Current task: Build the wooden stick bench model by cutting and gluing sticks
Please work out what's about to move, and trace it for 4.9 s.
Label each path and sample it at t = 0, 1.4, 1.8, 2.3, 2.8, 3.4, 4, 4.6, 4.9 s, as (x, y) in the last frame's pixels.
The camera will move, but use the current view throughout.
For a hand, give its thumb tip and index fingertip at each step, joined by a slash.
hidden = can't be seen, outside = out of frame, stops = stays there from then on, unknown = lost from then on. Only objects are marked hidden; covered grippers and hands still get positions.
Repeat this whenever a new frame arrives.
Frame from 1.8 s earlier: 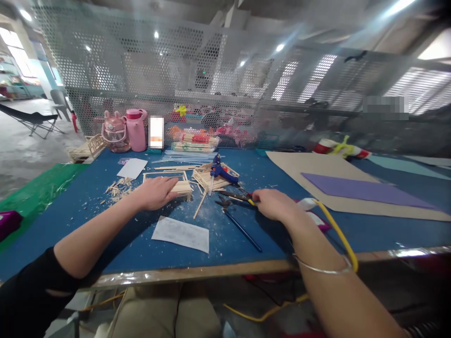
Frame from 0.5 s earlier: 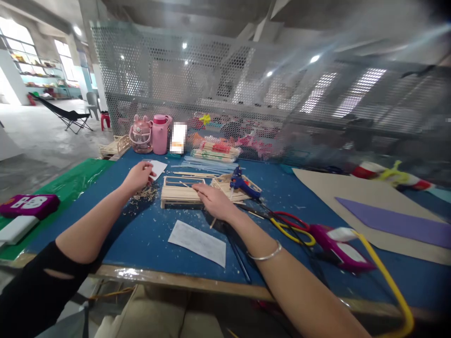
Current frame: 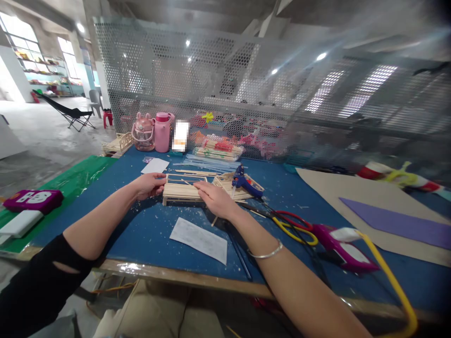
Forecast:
thin wooden stick: (181, 181) (181, 182) (182, 182) hidden hidden hidden (205, 183) (159, 198) (160, 203)
left hand: (169, 180)/(168, 177) (171, 183)/(167, 177) (168, 183)/(168, 180) (194, 198)/(191, 180) (191, 195)/(187, 189) (191, 195)/(189, 187) (204, 184)/(204, 178) (205, 201)/(199, 205) (207, 207)/(202, 211)
right hand: (199, 190)/(191, 186) (198, 191)/(192, 189) (198, 191)/(192, 188) (197, 191)/(192, 187) (221, 177)/(214, 167) (212, 188)/(211, 194) (211, 184)/(210, 188) (280, 220)/(275, 222) (284, 225)/(279, 223)

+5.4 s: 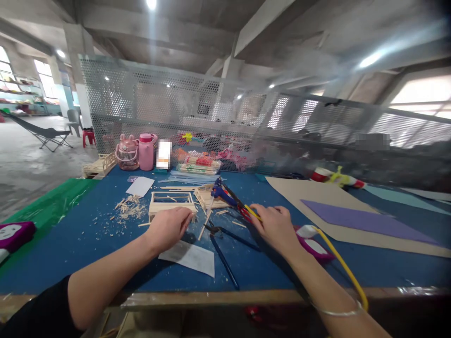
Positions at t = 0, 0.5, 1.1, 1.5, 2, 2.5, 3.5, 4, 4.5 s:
red and yellow scissors: (245, 208) (212, 174) (206, 187) (240, 183) (209, 195) (194, 204) stops
left hand: (191, 215)/(187, 221) (204, 195)/(201, 208) (194, 200)/(187, 212) (181, 190)/(179, 203) (179, 193)/(179, 204) (177, 196)/(178, 205) (179, 199)/(182, 204) stops
right hand: (252, 213)/(249, 209) (218, 178)/(217, 182) (202, 217)/(193, 196) (220, 185)/(225, 173) (200, 201)/(200, 189) (179, 224)/(185, 198) (194, 218)/(184, 202) stops

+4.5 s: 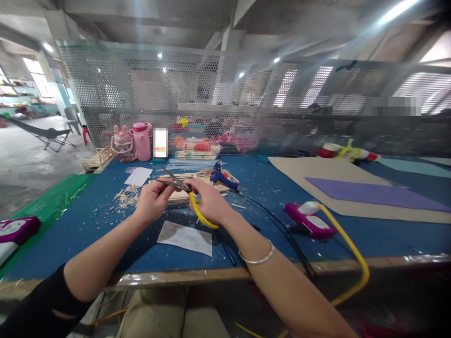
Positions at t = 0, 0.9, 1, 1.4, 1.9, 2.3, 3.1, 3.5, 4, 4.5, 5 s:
red and yellow scissors: (190, 191) (190, 192) (189, 192) (189, 190) (189, 192) (188, 191) (189, 191) (187, 192) (190, 193) (188, 191) (202, 180)
right hand: (191, 203)/(181, 186) (191, 200)/(180, 190) (190, 199)/(180, 191) (191, 201)/(181, 185) (192, 203)/(179, 187) (190, 202)/(178, 187) (192, 200)/(180, 189) (190, 202)/(179, 189) (193, 200)/(181, 193) (188, 202)/(180, 185) (200, 190)/(196, 178)

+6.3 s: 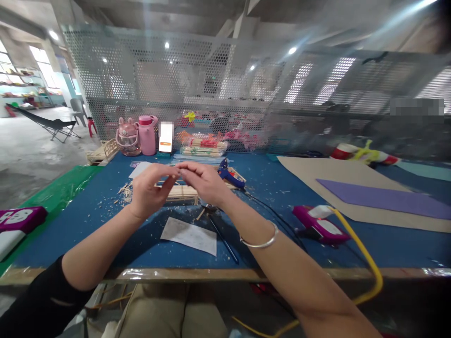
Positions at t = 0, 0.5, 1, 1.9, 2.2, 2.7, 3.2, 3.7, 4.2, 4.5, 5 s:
wooden stick bench model: (178, 192) (178, 192) (168, 188) (174, 189) (175, 189) (178, 184) (179, 186) (178, 187) (178, 187) (178, 187) (183, 187)
thin wooden stick: (175, 169) (177, 174) (167, 182) hidden hidden hidden hidden hidden hidden hidden hidden
left hand: (175, 175)/(179, 174) (143, 162)/(144, 156) (158, 178)/(154, 181) (159, 183)/(154, 180) (161, 184)/(156, 180) (160, 182)/(155, 174) (164, 183)/(157, 176) (155, 181)/(157, 183) (159, 185)/(158, 185) (159, 186)/(158, 186) (187, 206)/(191, 185)
right hand: (180, 170)/(172, 172) (187, 177)/(183, 177) (178, 182)/(172, 184) (208, 163)/(210, 177) (194, 184)/(194, 185) (200, 181)/(201, 177) (198, 184)/(198, 184) (198, 189)/(199, 187) stops

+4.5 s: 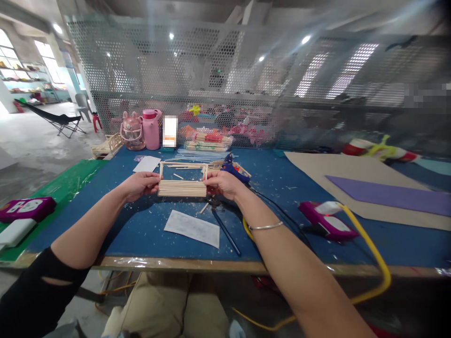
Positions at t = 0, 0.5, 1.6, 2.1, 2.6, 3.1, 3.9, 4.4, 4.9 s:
thin wooden stick: hidden hidden hidden hidden (215, 179) (212, 202) stops
left hand: (164, 180)/(162, 180) (191, 200)/(196, 179) (184, 198)/(189, 185) (189, 187)/(182, 191) (190, 216)/(192, 220) (191, 221)/(191, 225) stops
right hand: (202, 185)/(204, 181) (203, 185)/(204, 181) (225, 211)/(221, 208) (191, 181)/(191, 187) (206, 192)/(208, 195) (202, 217)/(207, 222) (199, 220)/(202, 228) (196, 216)/(198, 225) (198, 214)/(200, 224)

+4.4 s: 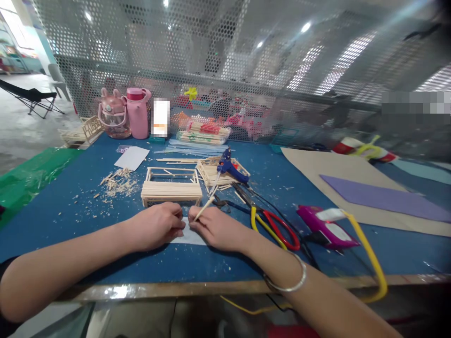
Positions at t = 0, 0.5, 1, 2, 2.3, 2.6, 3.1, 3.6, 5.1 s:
thin wooden stick: (204, 207) (204, 209) (179, 179) (140, 167) (134, 163) (136, 167) (134, 168) (133, 167) (129, 166)
blue hot glue gun: (232, 168) (232, 168) (232, 168) (228, 161) (228, 165) (233, 157) (235, 157) (234, 154) hidden
small slatted wooden stick assembly: (214, 174) (214, 174) (214, 174) (214, 174) (214, 174) (215, 164) (208, 173) stops
left hand: (181, 232)/(179, 236) (181, 231)/(180, 235) (162, 191)/(168, 174) (143, 177)/(142, 188) (146, 175)/(141, 188) (155, 187)/(137, 190) (153, 188)/(135, 191) (152, 188)/(135, 192) (152, 191)/(131, 192)
right hand: (188, 227)/(190, 237) (190, 225)/(193, 235) (198, 199)/(200, 206) (232, 160)/(231, 156) (234, 175)/(232, 166) (233, 163)/(232, 157) (231, 153)/(229, 161) (228, 164)/(232, 158) unknown

